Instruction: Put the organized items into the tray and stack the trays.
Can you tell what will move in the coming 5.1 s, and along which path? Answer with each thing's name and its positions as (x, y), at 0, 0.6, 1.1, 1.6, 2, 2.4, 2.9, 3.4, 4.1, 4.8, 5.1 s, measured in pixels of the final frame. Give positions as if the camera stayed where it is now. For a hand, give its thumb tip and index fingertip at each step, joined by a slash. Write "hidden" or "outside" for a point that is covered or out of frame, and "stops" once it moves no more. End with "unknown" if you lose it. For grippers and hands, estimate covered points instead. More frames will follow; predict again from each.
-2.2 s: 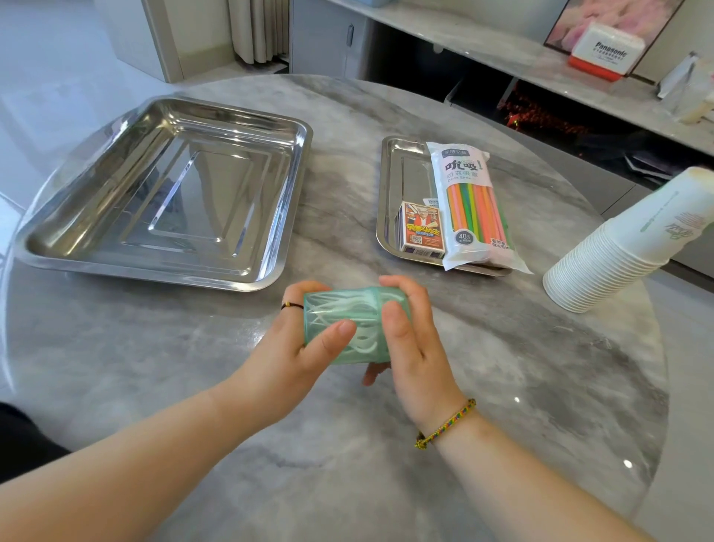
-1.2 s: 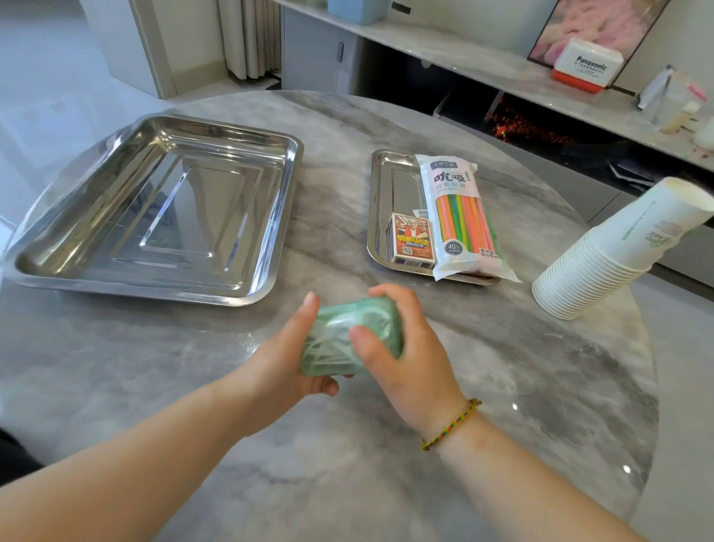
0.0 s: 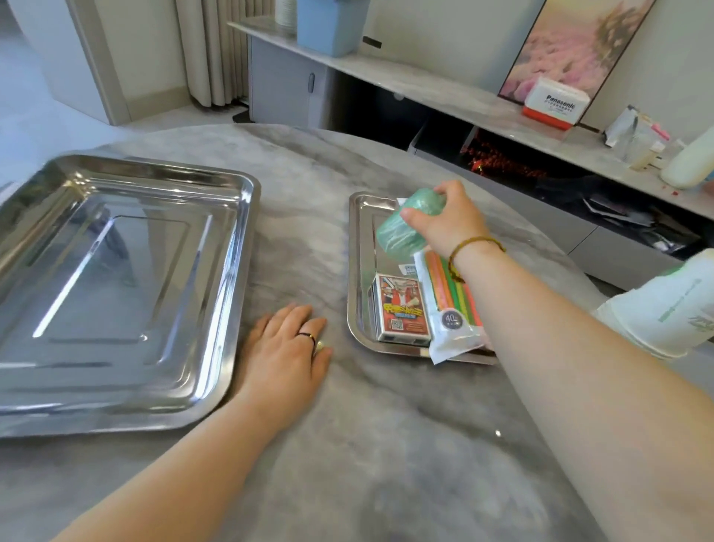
green floss pick container: (408, 224) (386, 199) (395, 199) stops
stack of white paper cups: (664, 310) (664, 310) (664, 310) (648, 328) (644, 318) (686, 289) (481, 173) (407, 185) (422, 197) stops
small steel tray: (411, 274) (411, 274) (411, 274) (411, 274) (411, 274) (411, 274) (411, 274) (411, 274) (411, 274) (409, 286) (410, 292)
left hand: (326, 352)/(314, 352) (324, 345)/(315, 338) (322, 354)/(308, 347) (322, 340)/(316, 316) (321, 344)/(316, 318) (321, 346)/(315, 320) (327, 351)/(316, 351) (317, 337)/(315, 337) (324, 318)/(323, 297) (398, 306)/(359, 243) (400, 307)/(357, 249)
right hand: (403, 202)/(429, 184) (380, 189)/(399, 158) (448, 345)/(468, 349) (571, 353)/(663, 358) (562, 343)/(635, 336) (570, 315)/(644, 302) (416, 221)/(476, 201) (362, 229)/(417, 207) (513, 282)/(515, 265) (476, 305)/(467, 314) (483, 316)/(474, 321)

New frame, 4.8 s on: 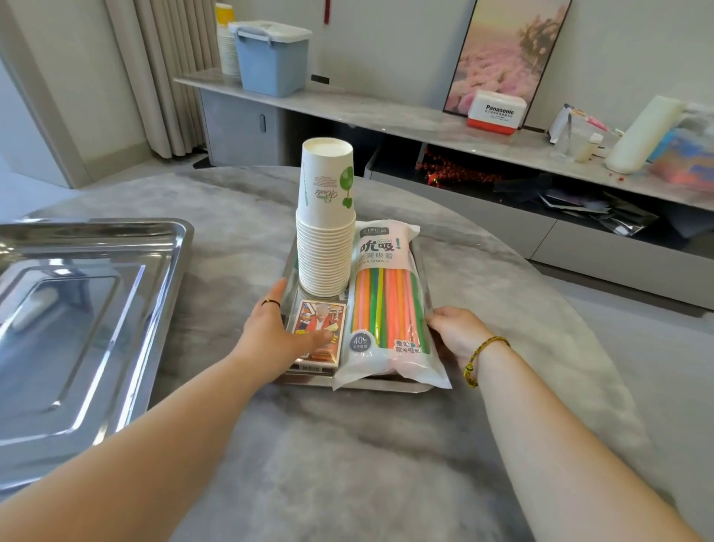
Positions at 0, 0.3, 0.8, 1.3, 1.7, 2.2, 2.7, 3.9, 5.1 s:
stack of white paper cups: (326, 219) (326, 219) (305, 209) (34, 171) outside outside outside outside outside
small steel tray: (353, 307) (350, 313) (340, 313) (159, 322) outside outside outside outside outside
large steel tray: (67, 335) (67, 335) (67, 335) (67, 335) (67, 335) (67, 335) (67, 335) (43, 321) outside
left hand: (332, 330)/(290, 272) (330, 332)/(285, 278) (309, 290)/(243, 238) (97, 221)/(27, 160) outside outside outside outside outside
right hand: (421, 317)/(416, 328) (428, 327)/(417, 334) (432, 323)/(417, 331) (280, 315)/(252, 329) (120, 329)/(90, 346) (123, 344)/(97, 360) (104, 359)/(113, 348) (33, 407)/(89, 341) (156, 345)/(116, 349)

